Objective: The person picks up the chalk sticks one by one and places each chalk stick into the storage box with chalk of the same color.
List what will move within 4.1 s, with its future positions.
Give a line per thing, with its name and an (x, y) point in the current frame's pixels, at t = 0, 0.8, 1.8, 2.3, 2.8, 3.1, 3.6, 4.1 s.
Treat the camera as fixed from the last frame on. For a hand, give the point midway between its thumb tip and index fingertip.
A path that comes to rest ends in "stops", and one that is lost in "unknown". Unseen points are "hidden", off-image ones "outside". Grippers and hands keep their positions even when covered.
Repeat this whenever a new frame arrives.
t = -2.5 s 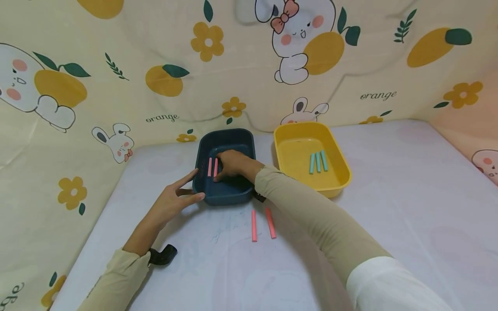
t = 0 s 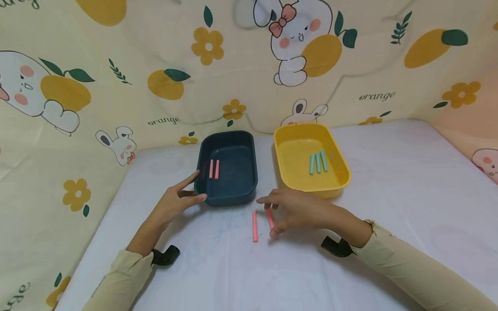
pink chalk stick: (271, 222) (271, 222) (272, 223) (271, 224) (269, 223) (265, 218) (258, 206) (253, 199)
right hand: (268, 219) (273, 224) (274, 225) (274, 227) (272, 225) (268, 219) (260, 207) (255, 200)

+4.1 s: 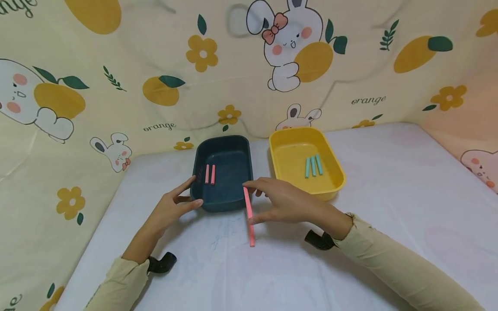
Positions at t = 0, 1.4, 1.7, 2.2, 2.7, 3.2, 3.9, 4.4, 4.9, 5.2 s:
pink chalk stick: (248, 203) (226, 180) (219, 173) (219, 168) (215, 170) (217, 169) (219, 173) stops
right hand: (251, 204) (229, 181) (222, 174) (221, 169) (217, 171) (219, 170) (223, 174) (222, 174) (219, 171) (216, 169)

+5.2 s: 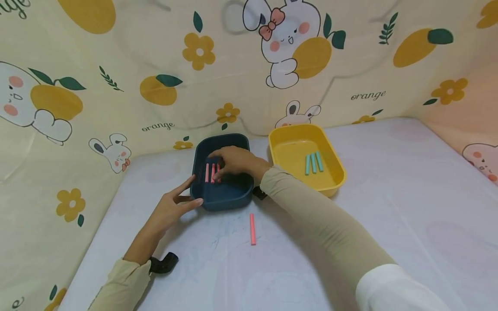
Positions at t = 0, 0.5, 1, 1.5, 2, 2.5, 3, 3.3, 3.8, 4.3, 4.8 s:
right hand: (216, 168) (215, 171) (222, 182) (231, 199) (242, 212) (253, 222) (255, 229) (256, 231) (255, 231) (252, 231) (248, 230)

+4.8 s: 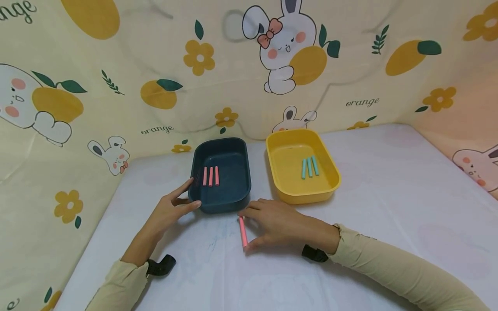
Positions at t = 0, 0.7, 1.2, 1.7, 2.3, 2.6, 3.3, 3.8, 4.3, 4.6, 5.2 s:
pink chalk stick: (243, 232) (236, 222) (230, 208) (224, 193) (219, 182) (221, 181) (220, 178) stops
right hand: (246, 232) (240, 223) (233, 209) (227, 194) (223, 182) (225, 181) (223, 179) (222, 177) (223, 175) stops

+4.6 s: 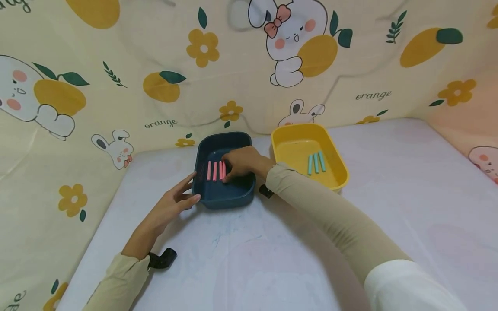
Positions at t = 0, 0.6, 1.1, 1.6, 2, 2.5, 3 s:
right hand: (228, 170) (226, 168) (223, 169) (225, 174) (231, 178) (246, 188) (262, 193)

